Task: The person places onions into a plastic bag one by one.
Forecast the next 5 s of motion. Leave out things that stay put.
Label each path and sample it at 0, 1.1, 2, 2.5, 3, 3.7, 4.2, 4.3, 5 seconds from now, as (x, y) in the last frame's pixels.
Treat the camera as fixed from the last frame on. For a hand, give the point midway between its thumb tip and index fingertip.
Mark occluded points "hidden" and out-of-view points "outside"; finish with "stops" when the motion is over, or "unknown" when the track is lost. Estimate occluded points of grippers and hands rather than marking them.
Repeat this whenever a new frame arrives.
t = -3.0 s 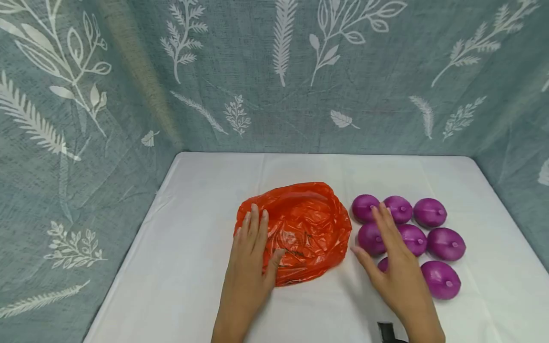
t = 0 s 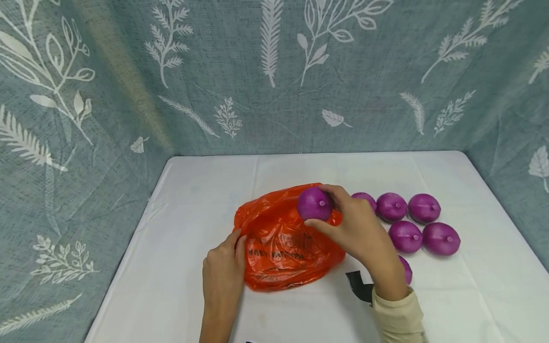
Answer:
purple onion: (315, 205) (281, 216) (273, 216) stops
right hand: (302, 204) (268, 215) (261, 213) (260, 215) (266, 213) (346, 172) (446, 182) (453, 189) (428, 226)

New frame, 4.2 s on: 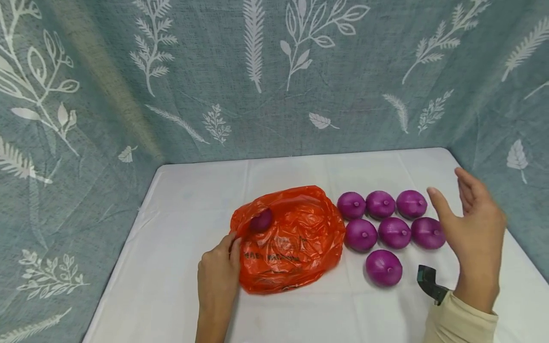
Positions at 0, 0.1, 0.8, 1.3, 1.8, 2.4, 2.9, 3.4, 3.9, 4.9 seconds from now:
purple onion: (428, 233) (428, 233) (428, 233) (430, 231) (436, 231) (443, 215) (426, 199) (382, 183) (340, 185) (297, 215)
right hand: (428, 178) (435, 185) (416, 222) (416, 227) (422, 226) (427, 212) (411, 195) (367, 183) (328, 186) (284, 213)

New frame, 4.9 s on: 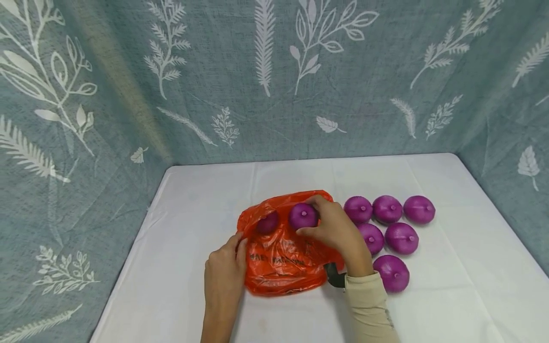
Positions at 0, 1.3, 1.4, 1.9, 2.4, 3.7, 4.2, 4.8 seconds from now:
purple onion: (304, 217) (292, 215) stops
right hand: (290, 216) (280, 214) (280, 214) (288, 208) (323, 184) (430, 191) (408, 205) (405, 207)

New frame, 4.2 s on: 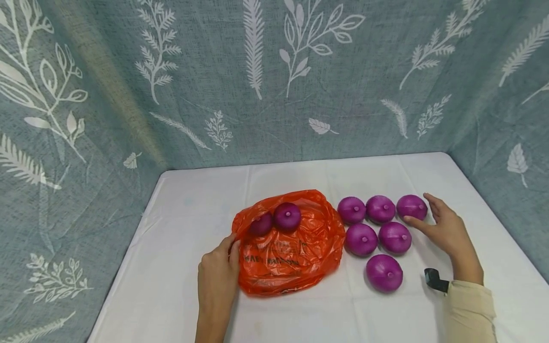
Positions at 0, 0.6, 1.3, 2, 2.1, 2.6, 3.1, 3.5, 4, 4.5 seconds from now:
purple onion: (412, 209) (411, 209) (420, 195) (417, 182) (414, 181) (382, 182) (357, 187) (341, 193) (323, 204) (314, 213)
right hand: (401, 204) (398, 206) (406, 191) (406, 179) (402, 179) (371, 180) (345, 187) (330, 192) (310, 202) (302, 209)

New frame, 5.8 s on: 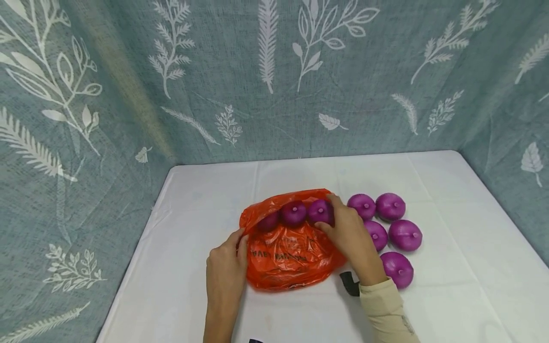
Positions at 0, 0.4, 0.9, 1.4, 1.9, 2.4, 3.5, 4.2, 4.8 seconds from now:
purple onion: (397, 270) (397, 270) (397, 270) (397, 270) (397, 270) (399, 264) (395, 264) (382, 227) (361, 203)
right hand: (311, 207) (327, 195) (368, 192) (386, 218) (385, 249) (379, 260) (373, 263) (364, 231) (342, 211)

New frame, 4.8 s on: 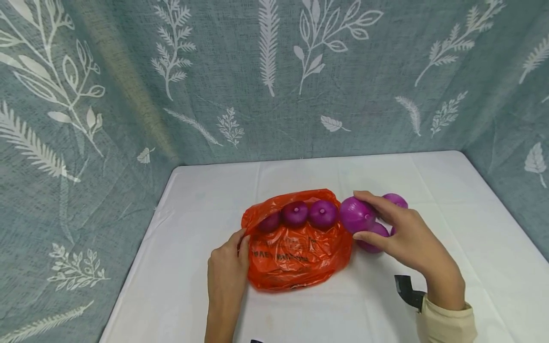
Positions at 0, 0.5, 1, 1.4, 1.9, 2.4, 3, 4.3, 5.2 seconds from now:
purple onion: (358, 214) (337, 209) (305, 215) (291, 223) (277, 233) (272, 239) (265, 242) stops
right hand: (341, 215) (322, 209) (292, 215) (276, 223) (262, 232) (257, 239) (251, 240) (280, 219) (360, 195)

